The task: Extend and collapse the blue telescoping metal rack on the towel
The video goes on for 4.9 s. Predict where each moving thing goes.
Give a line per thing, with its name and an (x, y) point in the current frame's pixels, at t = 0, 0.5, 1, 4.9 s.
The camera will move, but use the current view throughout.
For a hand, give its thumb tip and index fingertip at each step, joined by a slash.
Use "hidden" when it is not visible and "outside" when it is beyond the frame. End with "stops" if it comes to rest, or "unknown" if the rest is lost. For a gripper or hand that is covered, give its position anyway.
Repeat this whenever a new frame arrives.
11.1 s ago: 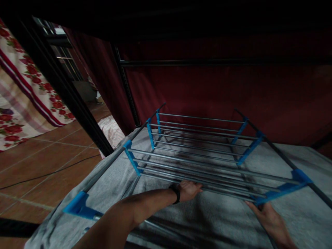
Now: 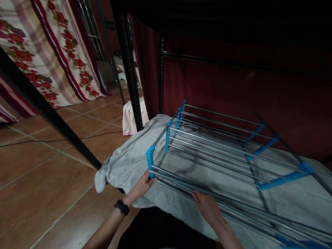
metal rack with blue plastic connectors: (223, 169) (223, 168) (223, 165) (208, 156)
left hand: (157, 178)/(156, 178) (158, 178)/(157, 178) (158, 172)/(159, 170) (160, 169)/(157, 162)
right hand: (196, 195)/(192, 196) (196, 196)/(194, 196) (194, 192)/(195, 194) (180, 198)/(177, 189)

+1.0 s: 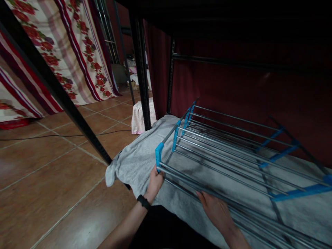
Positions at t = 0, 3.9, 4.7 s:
metal rack with blue plastic connectors: (232, 169) (216, 159) (236, 171)
left hand: (164, 171)/(165, 169) (167, 169)/(164, 161) (155, 144)/(161, 139)
right hand: (200, 194)/(200, 196) (185, 198)/(183, 190) (205, 180)/(194, 169)

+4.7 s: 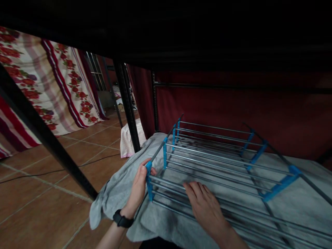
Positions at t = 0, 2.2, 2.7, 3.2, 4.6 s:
metal rack with blue plastic connectors: (220, 178) (211, 164) (206, 165) (210, 166) (220, 176)
left hand: (145, 166)/(150, 160) (193, 180)/(194, 183) unknown
right hand: (196, 195)/(184, 185) outside/(331, 211) outside outside (258, 224)/(245, 207)

